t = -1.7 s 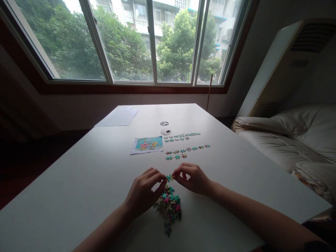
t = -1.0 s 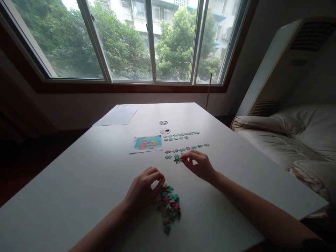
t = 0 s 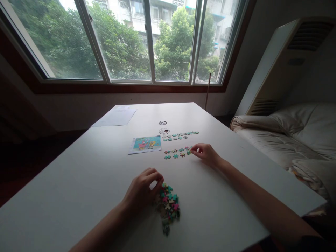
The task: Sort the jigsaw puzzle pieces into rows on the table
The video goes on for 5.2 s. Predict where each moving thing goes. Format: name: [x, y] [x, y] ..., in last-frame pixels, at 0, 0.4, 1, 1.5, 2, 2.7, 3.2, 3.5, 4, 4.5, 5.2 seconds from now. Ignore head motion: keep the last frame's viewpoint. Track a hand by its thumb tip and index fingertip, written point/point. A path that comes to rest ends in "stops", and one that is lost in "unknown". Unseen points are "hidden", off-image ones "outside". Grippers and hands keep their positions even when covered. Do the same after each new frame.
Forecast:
teal and pink puzzle piece: hidden hidden hidden hidden hidden [167, 182] [169, 183] [169, 178] [167, 176] [167, 177] [183, 151]
left hand: [161, 179]/[163, 183] [160, 180]/[163, 184] [160, 179]/[163, 183] [159, 191]/[165, 189] [159, 190]/[160, 192] [165, 182]/[164, 185] [165, 183]/[165, 185] [165, 186]/[166, 187] [163, 178]/[163, 183] [165, 180]/[164, 185] [166, 188]/[166, 185]
right hand: [192, 151]/[192, 152] [193, 152]/[192, 153] [191, 153]/[189, 153] [179, 172]/[177, 173] [175, 184]/[173, 184] [172, 179]/[172, 181] [173, 179]/[173, 183] [173, 176]/[173, 179] [173, 176]/[172, 175] [174, 177]/[172, 177] [189, 152]/[187, 152]

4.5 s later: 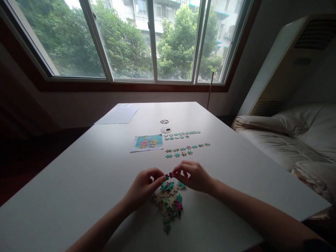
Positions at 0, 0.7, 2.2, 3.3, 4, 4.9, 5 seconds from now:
teal and pink puzzle piece: [169, 176] [185, 150] [196, 152] stops
green and red puzzle piece: hidden hidden hidden [170, 184] [170, 177] [174, 168] [179, 159]
left hand: [166, 178]/[166, 183] [168, 186]/[167, 183] [167, 189]/[170, 184] [168, 186]/[168, 186] [171, 180]/[166, 184] [168, 181]/[166, 183] [164, 179]/[163, 181]
right hand: [175, 176]/[174, 175] [191, 152]/[189, 151] [199, 151]/[198, 151] [179, 177]/[177, 178] [175, 181]/[175, 178] [181, 169]/[179, 169] [186, 160]/[184, 161]

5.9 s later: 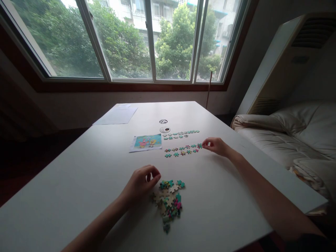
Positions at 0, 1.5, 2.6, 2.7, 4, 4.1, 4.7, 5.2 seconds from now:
dark green puzzle piece: hidden [163, 183] [168, 175] [173, 164] [207, 148] stops
left hand: [158, 176]/[158, 180] [162, 185]/[166, 184] [165, 174]/[168, 177] [161, 172]/[163, 175] [161, 184]/[167, 181] [160, 183]/[167, 181] [159, 182]/[165, 179] [155, 181]/[156, 181]
right hand: [203, 147]/[203, 147] [182, 170]/[180, 170] [175, 175]/[173, 174] [181, 164]/[179, 164] [210, 148]/[210, 148] [210, 148]/[210, 148] [209, 148]/[209, 147] [195, 151]/[194, 152]

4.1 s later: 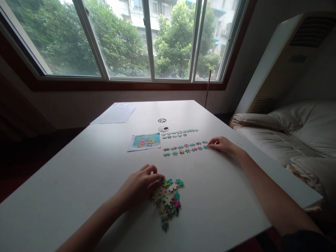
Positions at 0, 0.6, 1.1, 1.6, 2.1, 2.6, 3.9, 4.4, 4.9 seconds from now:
teal edge puzzle piece: hidden [159, 179] [156, 179] [158, 173] [164, 171] [165, 169] [185, 140] [190, 134] [189, 134]
left hand: [159, 182]/[165, 180] [157, 181]/[164, 177] [153, 179]/[155, 180] [161, 171]/[160, 172] [164, 169]/[162, 170] [165, 171]/[162, 172] [163, 181]/[168, 180] stops
right hand: [209, 146]/[208, 146] [208, 146]/[207, 146] [194, 150]/[192, 150] [174, 173]/[172, 174] [167, 178]/[168, 176] [171, 170]/[170, 169] [188, 141]/[188, 141] [193, 135]/[193, 135] [190, 135]/[190, 135]

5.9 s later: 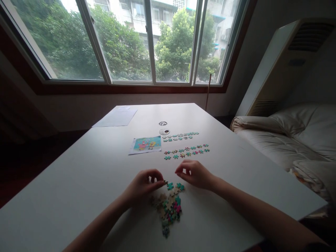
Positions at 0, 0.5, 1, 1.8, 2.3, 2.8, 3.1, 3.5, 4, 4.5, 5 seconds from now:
yellow-green puzzle piece: [165, 183] [168, 177] [171, 172] [192, 151] [213, 150] stops
teal edge puzzle piece: [170, 186] [170, 186] [170, 186] [170, 186] [170, 186] [170, 186] [165, 184] [160, 183] [160, 182] [168, 175] [172, 170]
left hand: [165, 182]/[162, 184] [167, 176]/[163, 179] [163, 176]/[162, 178] [160, 185]/[170, 186] [161, 185]/[171, 185] [162, 188]/[172, 188] [160, 184]/[166, 183] [159, 184]/[164, 183] [160, 182]/[163, 181] [168, 174]/[167, 174] [165, 172]/[165, 171]
right hand: [179, 175]/[177, 175] [173, 181]/[171, 177] [178, 173]/[175, 173] [197, 152]/[195, 152] [216, 150]/[216, 150] [214, 149]/[213, 148] [211, 146]/[210, 146] [190, 164]/[188, 165] [183, 174]/[180, 175] [173, 179]/[173, 175] [175, 174]/[175, 167]

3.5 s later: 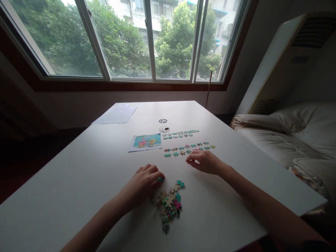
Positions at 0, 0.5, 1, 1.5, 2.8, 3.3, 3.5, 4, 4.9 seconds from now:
teal edge puzzle piece: [160, 180] [160, 179] [168, 172] [172, 167] [194, 136] stops
left hand: [159, 181]/[164, 180] [160, 179]/[163, 178] [169, 171]/[167, 171] [165, 169]/[165, 168] [163, 175]/[163, 178] stops
right hand: [190, 162]/[188, 163] [183, 171]/[180, 172] [173, 176]/[173, 172] [176, 171]/[175, 164] [195, 138]/[195, 137] [197, 136]/[197, 134] [196, 135]/[197, 134] [196, 134]/[196, 133] [184, 190]/[182, 179]

